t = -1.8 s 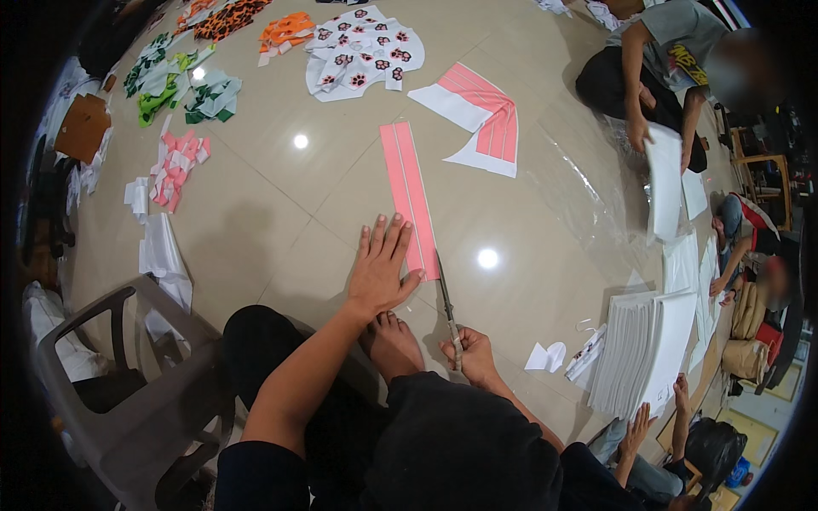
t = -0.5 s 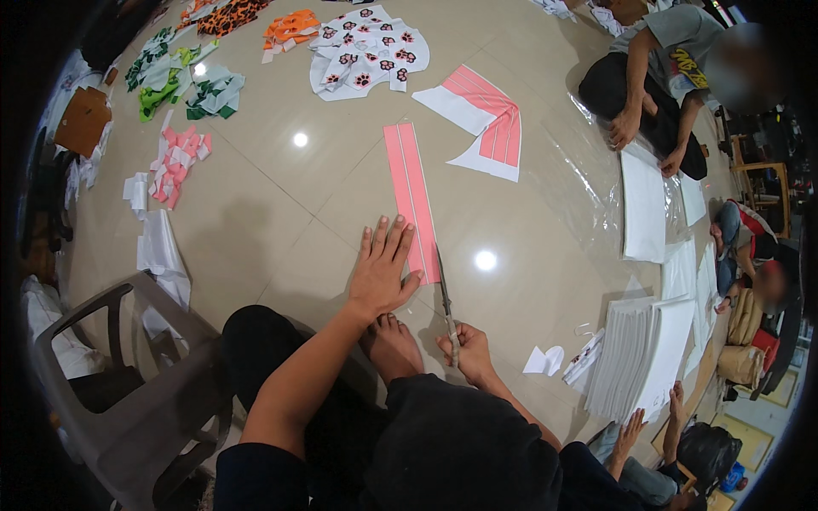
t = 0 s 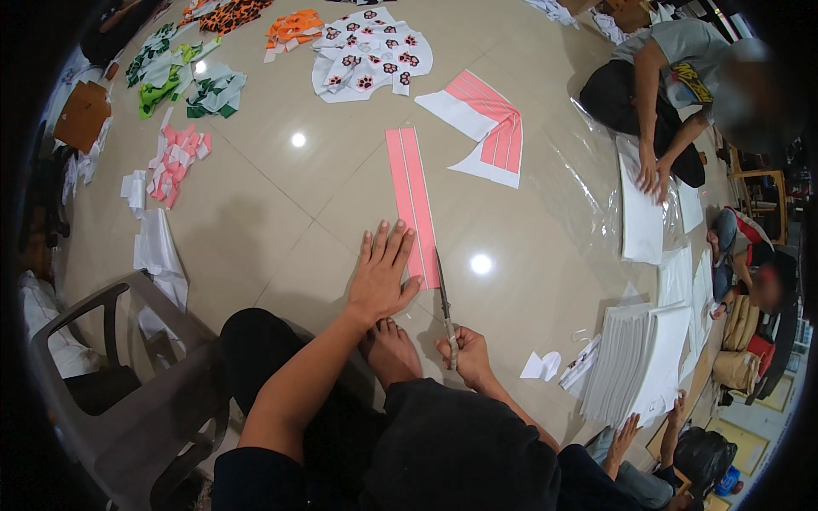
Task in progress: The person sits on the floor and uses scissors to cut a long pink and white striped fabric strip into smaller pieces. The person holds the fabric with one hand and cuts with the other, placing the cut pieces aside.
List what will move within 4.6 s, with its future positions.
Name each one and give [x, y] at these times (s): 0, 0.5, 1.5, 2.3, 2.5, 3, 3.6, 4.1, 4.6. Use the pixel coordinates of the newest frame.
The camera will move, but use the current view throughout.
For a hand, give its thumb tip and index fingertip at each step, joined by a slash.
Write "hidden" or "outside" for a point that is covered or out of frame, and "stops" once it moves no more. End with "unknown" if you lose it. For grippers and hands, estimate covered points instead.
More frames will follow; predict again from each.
metal scissors: [446, 307] [445, 301] [444, 294] [443, 294] [443, 295] [443, 289] [441, 282] [441, 277] [440, 274]
right hand: [435, 340]/[445, 344] [433, 335]/[447, 340] [432, 330]/[445, 334] [431, 329]/[444, 334] [430, 328]/[443, 333] [431, 322]/[443, 328] [429, 316]/[442, 320] [429, 311]/[440, 316] [429, 309]/[440, 314]

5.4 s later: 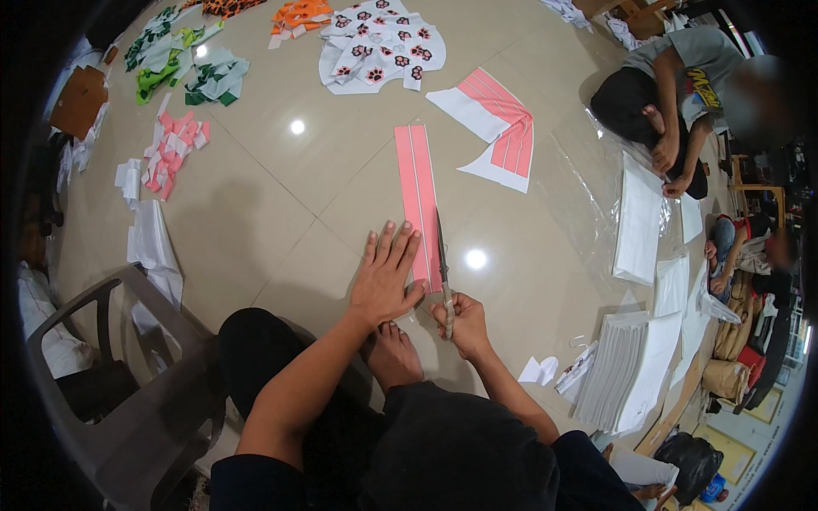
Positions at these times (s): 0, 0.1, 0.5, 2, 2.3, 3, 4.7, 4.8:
metal scissors: [445, 271] [445, 271] [445, 266] [443, 262] [442, 256] [440, 252] [438, 270] [438, 268]
long pink fabric strip with white stripe: [418, 204] [418, 205] hidden [417, 205] [416, 205] hidden [418, 225] [418, 226]
right hand: [430, 305]/[441, 308] [430, 304]/[442, 309] [430, 301]/[442, 307] [429, 297]/[440, 300] [427, 289]/[439, 295] [426, 284]/[439, 291] [429, 304]/[434, 310] [428, 303]/[435, 310]

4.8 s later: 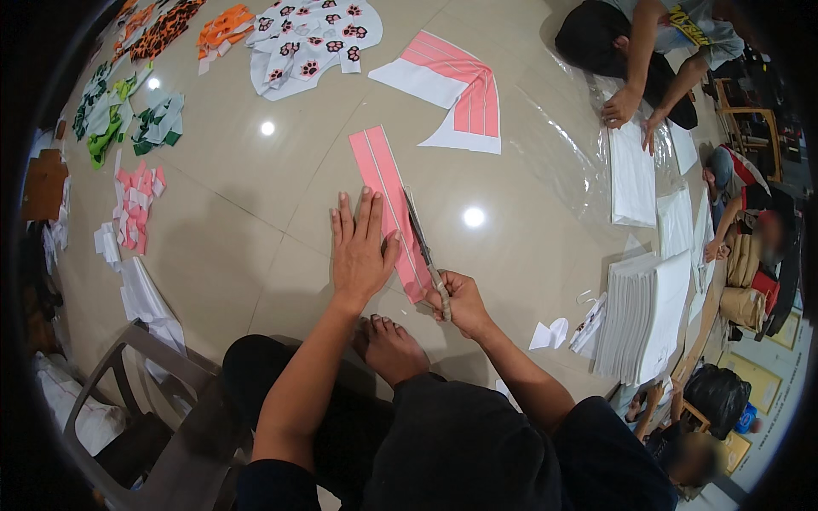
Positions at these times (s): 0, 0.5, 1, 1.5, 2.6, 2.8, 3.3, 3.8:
metal scissors: [426, 252] [424, 252] [424, 250] [423, 243] [422, 236] [422, 234] [423, 227] [424, 227]
right hand: [422, 290]/[431, 295] [422, 293]/[432, 295] [422, 292]/[430, 293] [418, 284]/[429, 287] [417, 277]/[429, 279] [418, 276]/[432, 281] [417, 269]/[430, 273] [419, 271]/[431, 272]

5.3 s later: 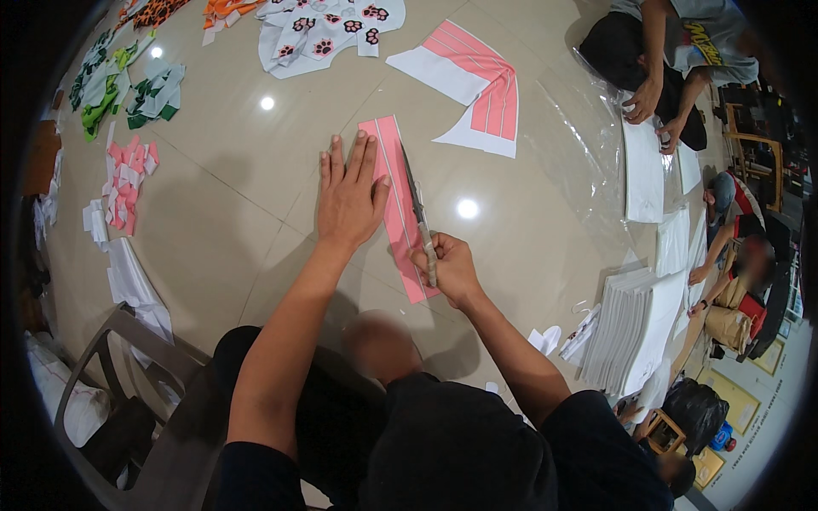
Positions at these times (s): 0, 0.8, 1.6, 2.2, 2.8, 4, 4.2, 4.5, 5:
metal scissors: [419, 211] [418, 203] [416, 196] [416, 190] [414, 185] [438, 224] [468, 284] [536, 338] [481, 340]
long pink fabric strip with white stripe: [399, 206] hidden hidden hidden [400, 203] [398, 204] [397, 204] [399, 205] [402, 178]
right hand: [408, 251]/[422, 254] [408, 244]/[423, 250] [407, 236]/[420, 241] [404, 230]/[419, 235] [402, 223]/[417, 229] [428, 266]/[443, 274] [455, 321]/[466, 323] [512, 360]/[517, 367] [471, 370]/[481, 376]

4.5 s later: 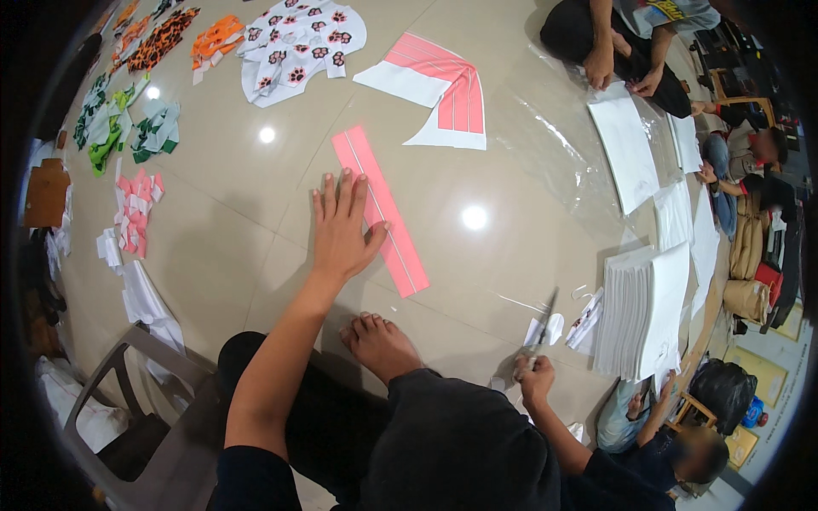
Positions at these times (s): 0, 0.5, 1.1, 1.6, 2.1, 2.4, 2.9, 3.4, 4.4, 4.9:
metal scissors: [541, 331] [481, 336] [440, 317] [440, 320] [440, 319] [436, 319] [435, 311] [434, 311] [435, 313] [430, 304]
long pink fabric strip with white stripe: [380, 210] [380, 185] [379, 183] [379, 183] [379, 184] [378, 184] [378, 184] hidden hidden hidden
left hand: [384, 220]/[363, 174] [387, 220]/[369, 173] [395, 262]/[374, 219] unknown
right hand: [518, 356]/[525, 363] [474, 367]/[485, 373] [440, 349]/[451, 352] [440, 353]/[452, 356] [441, 351]/[453, 355] [438, 350]/[450, 353] [434, 345]/[447, 349] [432, 344]/[446, 347] [433, 346]/[446, 349] [429, 338]/[443, 341]

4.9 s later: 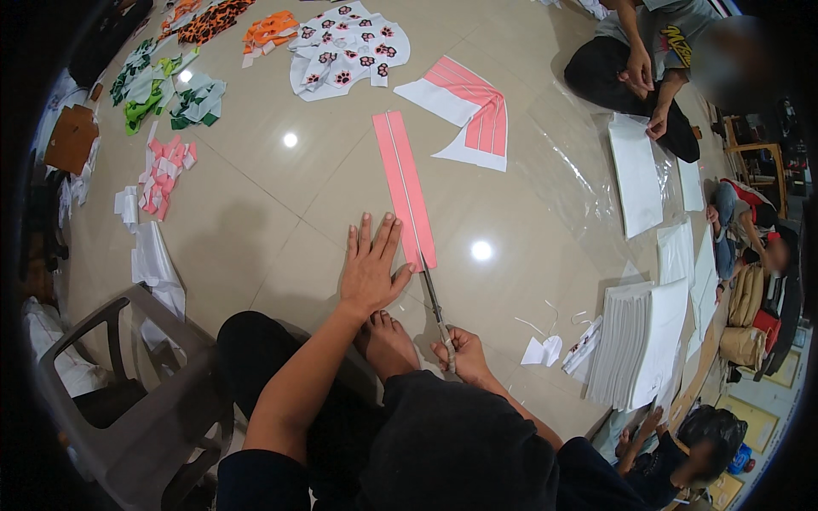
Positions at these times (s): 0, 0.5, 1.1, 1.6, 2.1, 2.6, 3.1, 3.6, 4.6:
metal scissors: [437, 312] [438, 312] [435, 303] [435, 303] [435, 301] [435, 296] [434, 291] [433, 287] [431, 279]
right hand: [431, 344]/[445, 349] [431, 344]/[444, 349] [429, 338]/[443, 342] [428, 337]/[444, 342] [428, 334]/[442, 338] [428, 330]/[442, 334] [426, 326]/[439, 330] [425, 322]/[437, 325] [423, 314]/[436, 317]

